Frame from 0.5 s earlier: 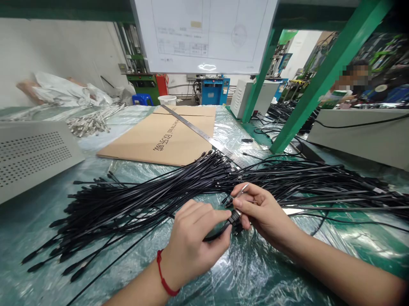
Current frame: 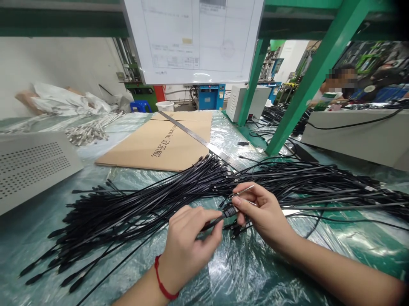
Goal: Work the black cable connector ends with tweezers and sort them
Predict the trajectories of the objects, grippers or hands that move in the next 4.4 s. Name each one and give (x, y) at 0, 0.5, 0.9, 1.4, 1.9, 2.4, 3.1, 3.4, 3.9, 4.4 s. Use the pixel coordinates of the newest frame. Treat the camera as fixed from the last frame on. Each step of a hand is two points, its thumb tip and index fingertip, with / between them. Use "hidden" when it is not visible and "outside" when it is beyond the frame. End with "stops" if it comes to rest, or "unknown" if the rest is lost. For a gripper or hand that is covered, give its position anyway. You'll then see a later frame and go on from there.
small metal clipper-style tweezers: (243, 193) (244, 189) (318, 139) outside (264, 154) (242, 195) (241, 229) (239, 229) (237, 230) (234, 209)
black cable with connectors: (150, 237) (156, 232) (211, 188) (285, 155) hidden hidden hidden hidden hidden hidden
black cable with connectors: hidden hidden hidden hidden (155, 237) (146, 241) (138, 243) (136, 246) (135, 249) (137, 245)
left hand: (219, 221)/(224, 218) (221, 221)/(221, 209) (203, 198)/(207, 191) (206, 202)/(212, 202) (218, 216)/(220, 218) (226, 229)/(234, 222) (218, 223)/(222, 230) (219, 223)/(221, 233) (219, 224)/(218, 236) (220, 223)/(223, 225)
right hand: (232, 198)/(234, 193) (235, 194)/(236, 188) (309, 135)/(307, 136) (389, 130)/(374, 125) (265, 157)/(261, 152) (237, 205)/(235, 195) (233, 231)/(227, 220) (232, 232)/(225, 220) (230, 230)/(223, 223) (227, 216)/(226, 206)

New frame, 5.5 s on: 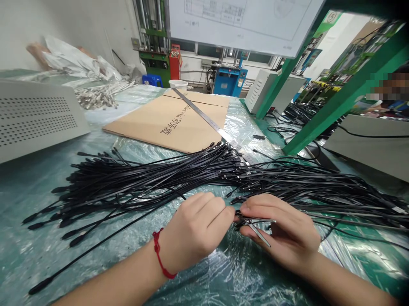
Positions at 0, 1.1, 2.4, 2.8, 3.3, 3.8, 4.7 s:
small metal clipper-style tweezers: (256, 227) (269, 186) (401, 156) (283, 156) (270, 182) (255, 209) (264, 203)
black cable with connectors: (137, 219) (162, 210) (275, 159) hidden hidden hidden hidden
black cable with connectors: hidden hidden hidden (144, 221) (154, 220) (151, 217) (137, 220)
left hand: (233, 213)/(234, 215) (222, 198)/(229, 195) (185, 180)/(192, 184) (205, 182)/(205, 188) (219, 193)/(220, 199) (220, 204)/(234, 206) (234, 215)/(240, 213)
right hand: (244, 228)/(242, 215) (258, 188)/(258, 181) (376, 143)/(374, 144) (276, 163)/(272, 163) (273, 189)/(258, 186) (248, 219)/(242, 214) (252, 210)/(252, 191)

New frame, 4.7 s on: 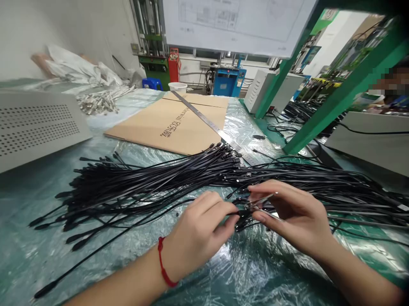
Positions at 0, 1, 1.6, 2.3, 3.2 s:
small metal clipper-style tweezers: (262, 204) (257, 223) (259, 205) (254, 227) (256, 202)
right hand: (251, 211)/(250, 192) (249, 224)/(249, 218) (249, 211)/(255, 200) (246, 224)/(245, 216) (247, 205)/(252, 195)

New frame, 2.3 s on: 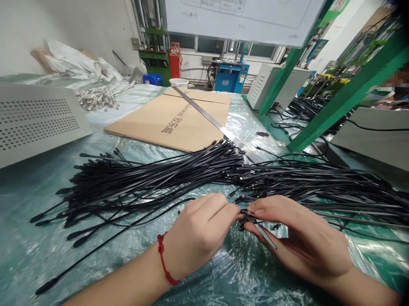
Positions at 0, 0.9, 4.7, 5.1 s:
small metal clipper-style tweezers: (260, 227) (262, 201) (329, 151) (325, 151)
bundle of black USB cables: (146, 176) (146, 176) (109, 167) (108, 181)
left hand: (235, 214)/(241, 214) (235, 216)/(242, 206) (107, 180)/(110, 167) (139, 190)/(147, 166)
right hand: (252, 223)/(252, 215) (252, 204)/(258, 194) (337, 142)/(335, 141) (323, 144)/(320, 144)

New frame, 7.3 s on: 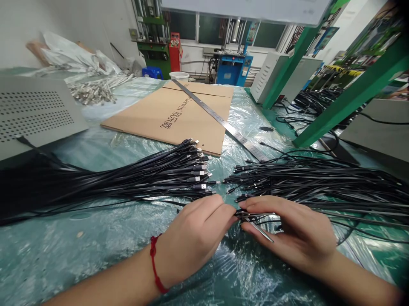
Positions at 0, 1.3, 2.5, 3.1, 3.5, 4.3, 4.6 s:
small metal clipper-style tweezers: (256, 222) (265, 203) (261, 229) (257, 225) (259, 203) (266, 212) (269, 216)
left hand: (232, 217)/(236, 217) (234, 220)/(243, 209) (230, 219)/(237, 214) (226, 220)/(237, 215) (237, 224)/(240, 215) (234, 219)/(243, 211) (235, 222)/(242, 217)
right hand: (244, 223)/(248, 213) (251, 213)/(254, 199) (250, 230)/(252, 217) (249, 227)/(250, 222) (246, 207)/(247, 199) (253, 215)/(257, 202) (255, 217)/(260, 206)

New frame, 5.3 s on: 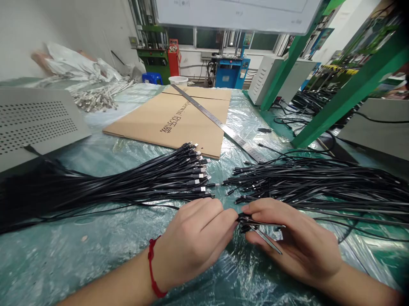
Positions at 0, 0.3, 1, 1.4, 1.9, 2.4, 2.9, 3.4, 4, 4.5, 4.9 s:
small metal clipper-style tweezers: (262, 232) (259, 233) (260, 203) (260, 208) (333, 138) (355, 132) (381, 124) (243, 194) (253, 221) (249, 227) (247, 227)
black cable with connectors: (118, 207) (118, 208) (119, 208) (120, 210) (197, 188) (296, 151) hidden hidden hidden hidden hidden
black cable with connectors: hidden hidden hidden hidden hidden hidden (85, 216) (96, 226) (116, 218) (114, 219) (113, 220)
left hand: (233, 222)/(239, 219) (232, 222)/(237, 222) (232, 222)/(237, 219) (235, 223)/(244, 217) (208, 184)/(212, 180) (198, 186)/(202, 181) (206, 190)/(210, 192) (226, 211)/(226, 214) (226, 218)/(230, 223) (225, 217)/(227, 225) (224, 219)/(225, 226)
right hand: (250, 230)/(252, 223) (249, 231)/(248, 223) (249, 210)/(253, 200) (248, 216)/(252, 202) (327, 132)/(334, 136) outside (371, 120)/(375, 124) (237, 199)/(237, 187) (245, 220)/(242, 208) (243, 227)/(235, 218) (241, 226)/(234, 220)

